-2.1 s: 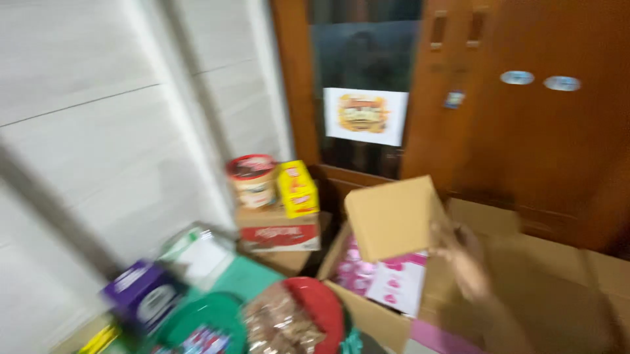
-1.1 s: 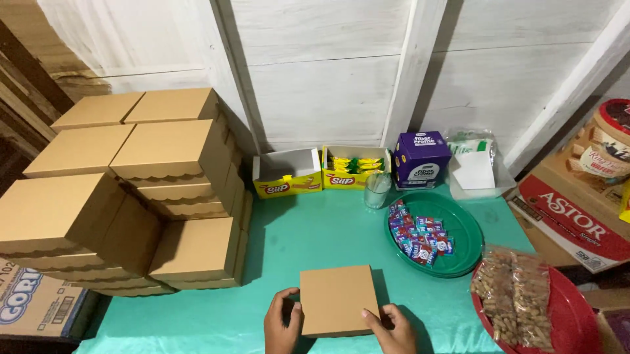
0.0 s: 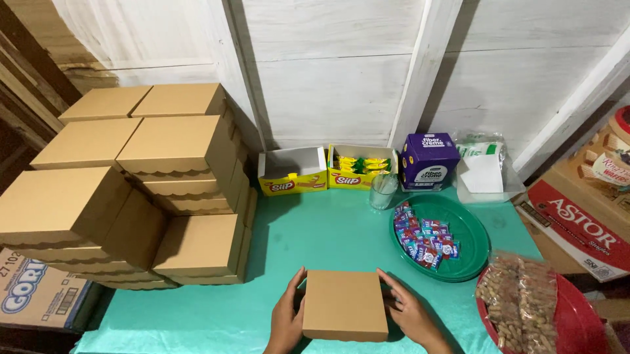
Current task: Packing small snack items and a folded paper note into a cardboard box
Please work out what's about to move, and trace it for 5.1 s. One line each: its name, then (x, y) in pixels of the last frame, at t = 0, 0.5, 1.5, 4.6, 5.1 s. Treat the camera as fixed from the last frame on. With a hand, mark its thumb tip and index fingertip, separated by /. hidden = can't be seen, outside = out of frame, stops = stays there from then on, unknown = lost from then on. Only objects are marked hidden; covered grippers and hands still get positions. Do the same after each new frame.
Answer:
brown cardboard box with scalloped lid: (344, 305) (346, 307) (343, 282) hidden (362, 244)
left hand: (309, 294)/(303, 267) (313, 287)/(309, 272) (308, 271)/(302, 292) unknown
right hand: (378, 301)/(378, 270) (386, 293)/(376, 274) (376, 269)/(379, 285) outside outside

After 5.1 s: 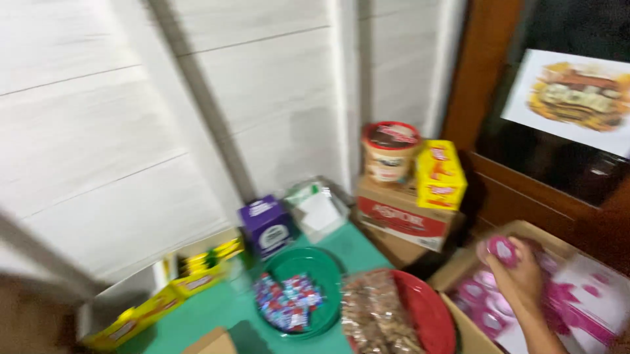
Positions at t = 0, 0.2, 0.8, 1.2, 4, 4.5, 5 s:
brown cardboard box with scalloped lid: (213, 345) (213, 345) outside outside outside outside outside
plastic cup with pink heart lid: (499, 251) (424, 273) outside outside hidden hidden outside
thin clear straw: hidden hidden hidden hidden (222, 271) (204, 264) (197, 339)
right hand: (483, 252)/(507, 240) (419, 279)/(429, 257) outside outside (215, 269)/(216, 269) (209, 258)/(210, 256) (206, 325)/(210, 325)

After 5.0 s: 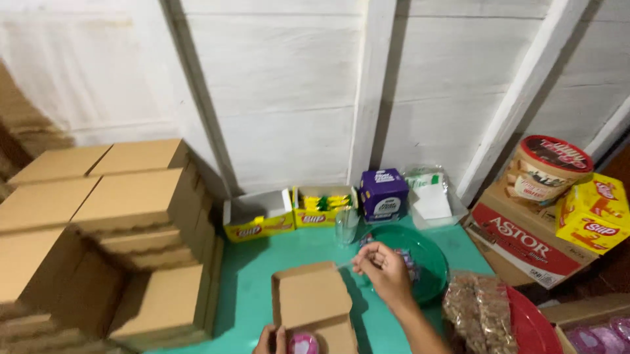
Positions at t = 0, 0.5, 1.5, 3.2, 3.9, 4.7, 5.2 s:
brown cardboard box with scalloped lid: (315, 318) (316, 330) (316, 329) (323, 275) stops
thin clear straw: (348, 265) (334, 340) (318, 332) hidden hidden hidden hidden
small clear bag of peanuts: hidden hidden hidden hidden (502, 298) (501, 302) (499, 311)
right hand: (358, 257)/(361, 258) (343, 331)/(348, 331) (321, 331)/(323, 335) (392, 320)/(396, 313) (496, 311)/(510, 294) (500, 318)/(513, 314) (500, 326)/(515, 319)

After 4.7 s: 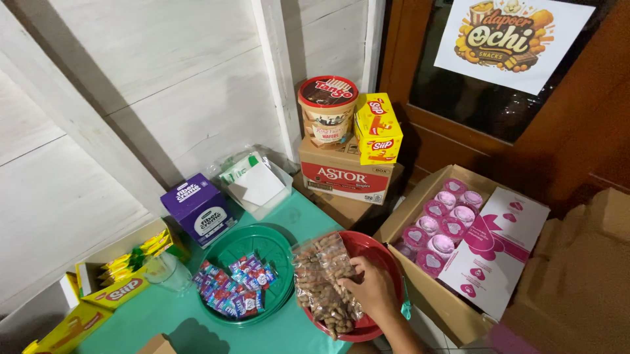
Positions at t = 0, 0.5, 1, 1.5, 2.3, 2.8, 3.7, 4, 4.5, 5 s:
brown cardboard box with scalloped lid: (157, 347) (157, 347) outside outside stops
small clear bag of peanuts: (337, 263) (342, 268) (343, 263) outside outside outside outside outside outside outside
right hand: (339, 280)/(350, 265) (347, 281)/(354, 267) (348, 272)/(347, 254) outside/(222, 344) outside outside outside outside outside outside

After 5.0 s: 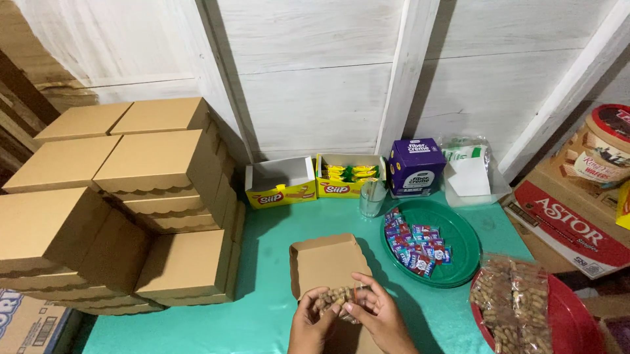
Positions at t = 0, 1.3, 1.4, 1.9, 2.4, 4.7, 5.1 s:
brown cardboard box with scalloped lid: (333, 285) (333, 285) (333, 285) (332, 298) (333, 299) hidden (327, 296)
small clear bag of peanuts: (341, 299) (356, 304) (357, 306) (348, 311) (348, 314) (357, 311) (357, 311)
bunch of colorful candy packets: hidden hidden hidden hidden hidden (432, 209) (428, 232)
left hand: (337, 306)/(329, 291) (303, 298)/(305, 290) (290, 294)/(289, 285) (300, 304)/(296, 292) (302, 305)/(295, 292) unknown
right hand: (347, 305)/(353, 275) (364, 300)/(365, 278) (361, 303)/(360, 284) (349, 307)/(351, 304) (349, 325)/(345, 314) (444, 208)/(439, 211) (436, 226)/(430, 222)

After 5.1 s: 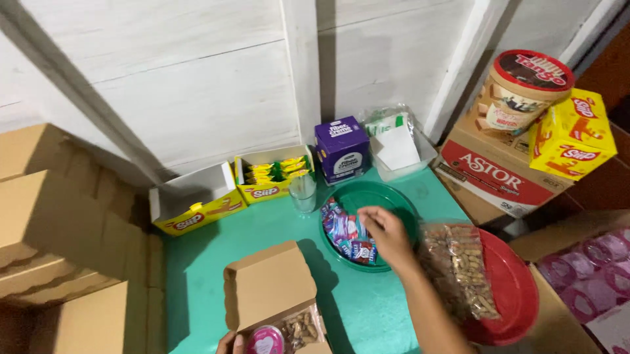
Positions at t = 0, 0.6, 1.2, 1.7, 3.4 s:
bunch of colorful candy packets: (355, 225) (289, 316) (269, 347) outside hidden
left hand: (239, 338)/(237, 332) (274, 340)/(249, 304) outside outside/(216, 340) unknown
right hand: (362, 217)/(357, 213) (301, 298)/(297, 292) outside/(273, 320) outside/(284, 350) (285, 274)/(278, 263)

